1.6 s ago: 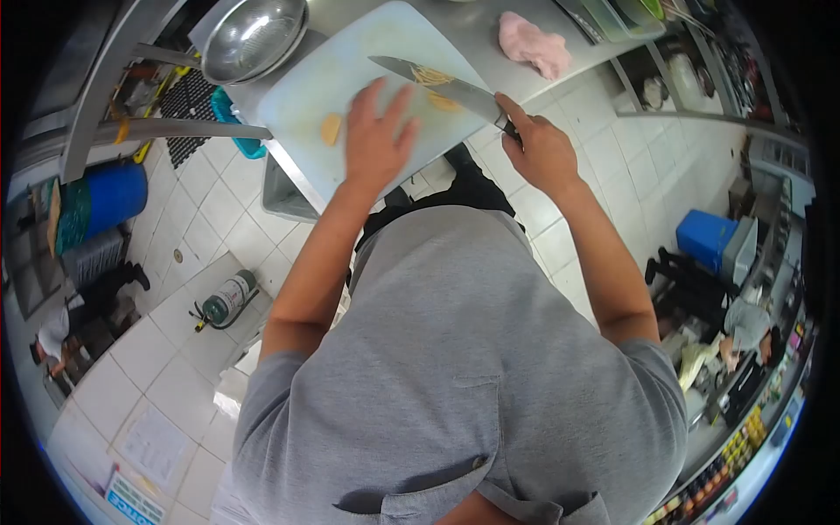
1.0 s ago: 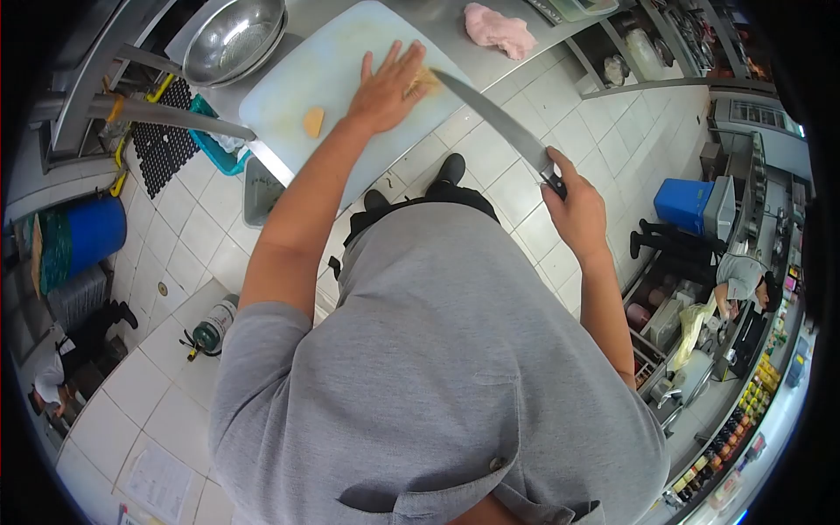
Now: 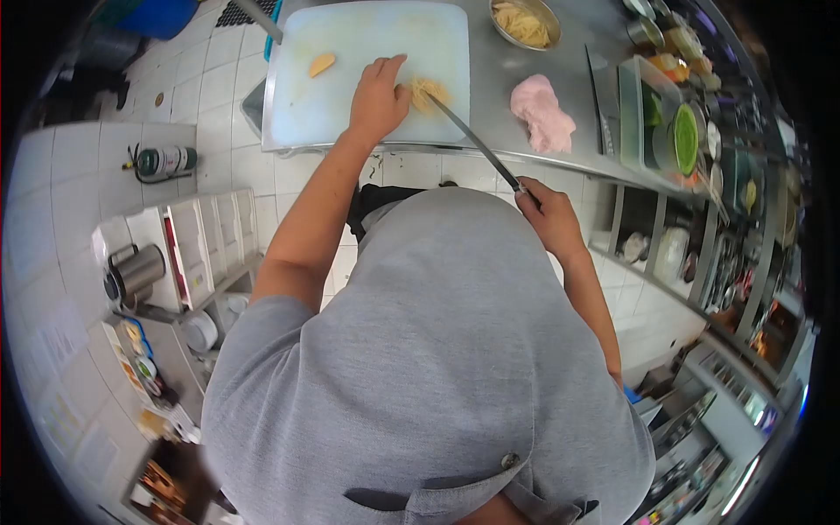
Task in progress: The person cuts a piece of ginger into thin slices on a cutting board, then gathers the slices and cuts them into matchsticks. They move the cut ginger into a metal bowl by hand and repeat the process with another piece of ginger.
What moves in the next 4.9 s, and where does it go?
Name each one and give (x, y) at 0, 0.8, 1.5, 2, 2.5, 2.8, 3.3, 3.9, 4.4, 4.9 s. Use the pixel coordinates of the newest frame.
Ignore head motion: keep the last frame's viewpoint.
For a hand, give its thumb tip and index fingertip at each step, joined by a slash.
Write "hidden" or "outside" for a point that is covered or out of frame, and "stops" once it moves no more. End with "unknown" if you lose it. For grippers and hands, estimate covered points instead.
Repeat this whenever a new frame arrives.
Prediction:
chef's knife with black handle: (483, 148) (474, 134) (468, 129) (468, 105) (413, 62) (423, 53) (436, 53) (433, 58) (427, 54) (468, 73)
left hand: (403, 85)/(407, 61) (411, 124)/(409, 109) (421, 129)/(418, 109) (390, 111)/(383, 87) (237, 182)/(256, 160) (251, 165)/(269, 137) (403, 106)/(403, 84) (393, 105)/(394, 85) (396, 104)/(396, 83) (424, 104)/(416, 85)
right hand: (520, 195)/(519, 183) (512, 181)/(508, 169) (511, 178)/(507, 163) (498, 151)/(496, 139) (431, 109)/(443, 94) (429, 103)/(444, 87) (466, 93)/(472, 87) (471, 101)/(477, 89) (460, 89)/(465, 80) (497, 112)/(502, 108)

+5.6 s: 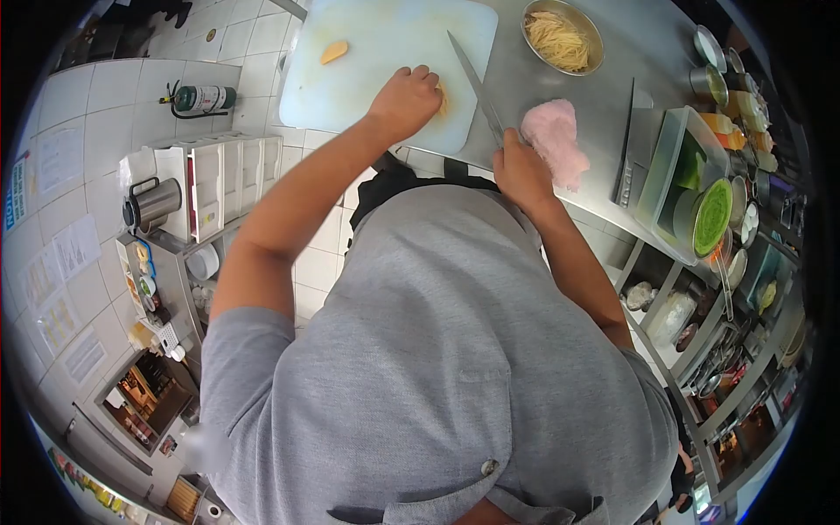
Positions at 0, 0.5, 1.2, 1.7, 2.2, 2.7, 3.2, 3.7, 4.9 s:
chef's knife with black handle: (483, 100) (476, 85) (466, 84) (437, 155) (446, 159) (454, 163) (422, 156) (446, 152) (427, 131)
stack of ginger slices: (413, 102) (407, 103) (407, 103) (413, 105) (415, 108) (412, 98) (355, 99) (415, 115) hidden
left hand: (421, 103)/(419, 102) (372, 61)/(373, 57) (298, 55)/(296, 49) (403, 106)/(402, 95) (400, 99)/(398, 93) (408, 104)/(406, 92) (349, 91)/(341, 88) (411, 110)/(413, 100) (409, 113)/(409, 109)
right hand: (501, 153)/(508, 145) (500, 143)/(508, 137) (481, 137)/(493, 130) (442, 221)/(451, 220) (467, 221)/(474, 216) (478, 225)/(485, 219) (447, 214)/(452, 203) (459, 205)/(470, 197) (441, 184)/(450, 174)

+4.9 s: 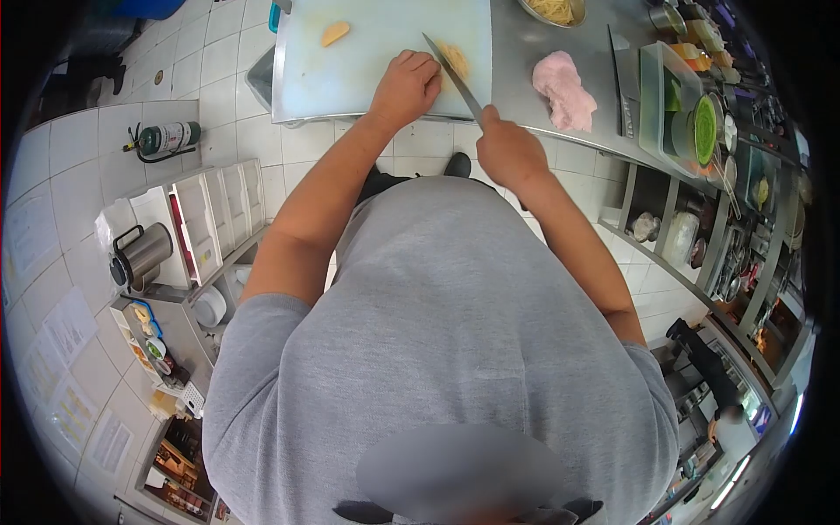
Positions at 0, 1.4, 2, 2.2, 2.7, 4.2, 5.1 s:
chef's knife with black handle: (463, 89) (456, 92) (454, 82) (450, 86) (453, 84) (446, 88) (444, 88)
right hand: (489, 138)/(493, 128) (484, 144)/(486, 138) (482, 129)/(484, 125) (480, 136)/(481, 130) (483, 128)/(484, 126) (477, 135)/(479, 133) (474, 138)/(475, 135)

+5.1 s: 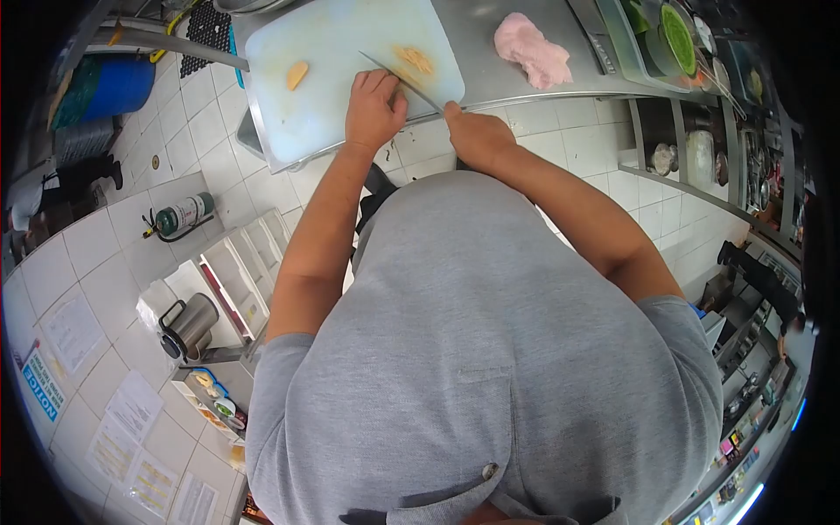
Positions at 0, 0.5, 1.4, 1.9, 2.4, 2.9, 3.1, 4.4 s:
chef's knife with black handle: (413, 89) (417, 91) (416, 93) (409, 89) (412, 75) (430, 72) (436, 67) (438, 68)
left hand: (400, 93)/(399, 80) (397, 91)/(396, 80) (395, 93)/(395, 81) (394, 97)/(395, 87) (345, 110)/(344, 99) (360, 111)/(355, 104) (393, 89)/(389, 80) (340, 79)/(315, 57)
right hand: (460, 127)/(460, 124) (461, 123)/(461, 120) (461, 133)/(459, 127) (457, 126)/(456, 121) (461, 114)/(458, 102) (482, 114)/(480, 102) (483, 113)/(485, 99) (487, 118)/(481, 93)

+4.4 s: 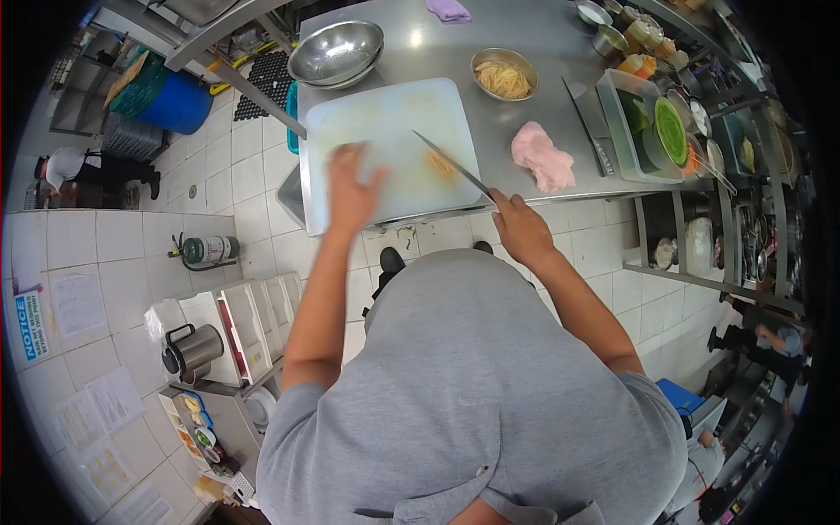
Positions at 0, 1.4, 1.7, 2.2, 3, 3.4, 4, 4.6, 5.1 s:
chef's knife with black handle: (462, 171) (477, 182) (465, 199) (509, 130) (580, 172) (506, 200) (477, 209) stops
peeled ginger chunk: (346, 154) (346, 154) (346, 154) (346, 154) (346, 154) (345, 155) (434, 173) (436, 171) (441, 174)
pile of ginger matchsticks: (442, 164) hidden hidden (482, 77) (505, 81) stops
left hand: (384, 169)/(367, 145) (455, 145)/(423, 134) (433, 156)/(416, 139) (489, 69)/(488, 51) (491, 35)/(486, 35) (334, 153)/(328, 146) (428, 181)/(435, 164) (440, 181)/(431, 163) (440, 194)/(436, 174)
right hand: (496, 217)/(494, 195) (488, 199)/(485, 203) (475, 213)/(465, 207) (516, 150)/(505, 148) (595, 213)/(584, 201) (540, 227)/(530, 220) (501, 244)/(495, 234) (491, 241)/(500, 244) (488, 235)/(498, 239)

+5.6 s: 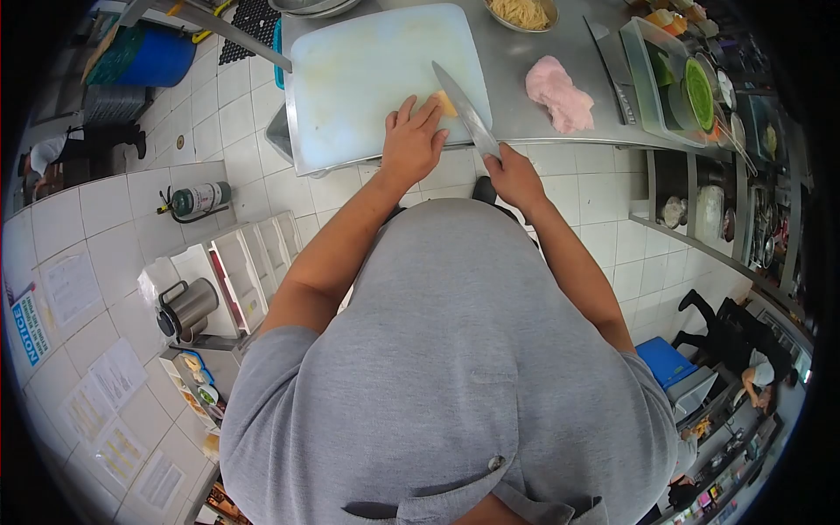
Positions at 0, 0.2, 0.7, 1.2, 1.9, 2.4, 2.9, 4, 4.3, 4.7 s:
chef's knife with black handle: (472, 122) (475, 126) (473, 125) (472, 131) (464, 124) (456, 128) (473, 136) (480, 131) (474, 123) (476, 129)
left hand: (444, 133)/(441, 105) (444, 132)/(439, 107) (448, 134)/(439, 106) (448, 135)/(440, 105) (450, 135)/(441, 104) (449, 138)/(436, 105) (427, 137)/(414, 104) (450, 138)/(440, 104) stops
right hand: (487, 156)/(498, 160) (491, 163)/(501, 167) (486, 160)/(495, 162) (486, 168)/(493, 170) (476, 152)/(483, 153) (470, 155)/(478, 155) (495, 175)/(506, 177) (502, 170)/(514, 174) (494, 160)/(505, 164) (494, 165)/(504, 168)

